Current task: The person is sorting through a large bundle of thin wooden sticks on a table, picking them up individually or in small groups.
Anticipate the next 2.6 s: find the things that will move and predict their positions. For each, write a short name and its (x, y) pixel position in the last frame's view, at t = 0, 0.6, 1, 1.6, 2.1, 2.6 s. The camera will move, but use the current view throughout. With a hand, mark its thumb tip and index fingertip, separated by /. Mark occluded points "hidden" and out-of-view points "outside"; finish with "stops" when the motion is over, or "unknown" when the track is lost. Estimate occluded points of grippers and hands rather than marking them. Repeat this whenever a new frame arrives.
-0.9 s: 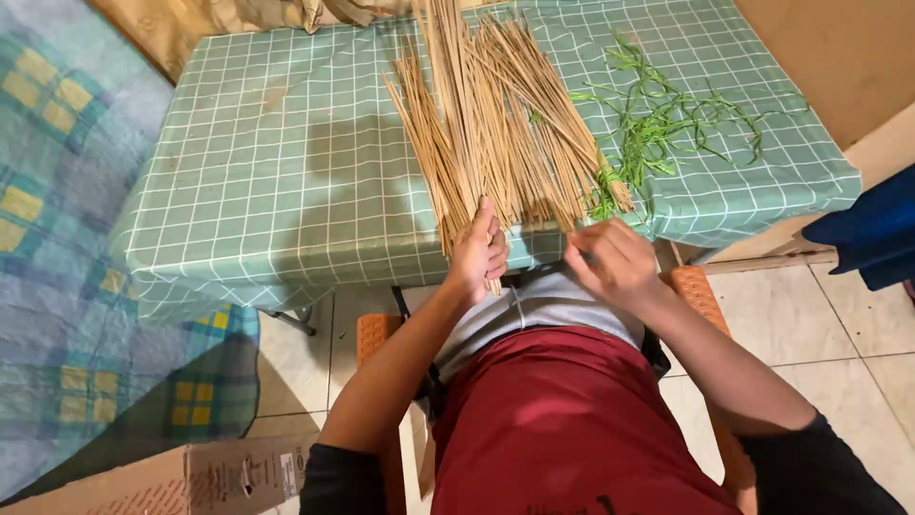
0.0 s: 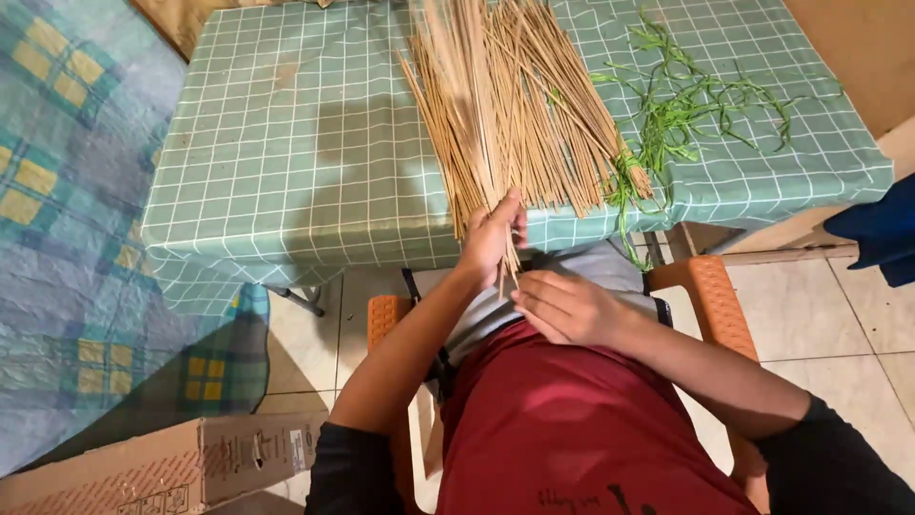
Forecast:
small group of thin wooden sticks: hidden hidden (556, 130) (547, 150) (513, 198) (492, 201)
left hand: (515, 188)/(520, 220) (475, 179)/(512, 218) (476, 175)/(509, 213) (475, 180)/(507, 215) (497, 178)/(509, 196) (509, 193)/(506, 216)
right hand: (519, 305)/(522, 302) (557, 248)/(563, 243) (581, 214)/(572, 211) (572, 252)/(566, 248) (548, 305)/(551, 316) (519, 319)/(524, 318)

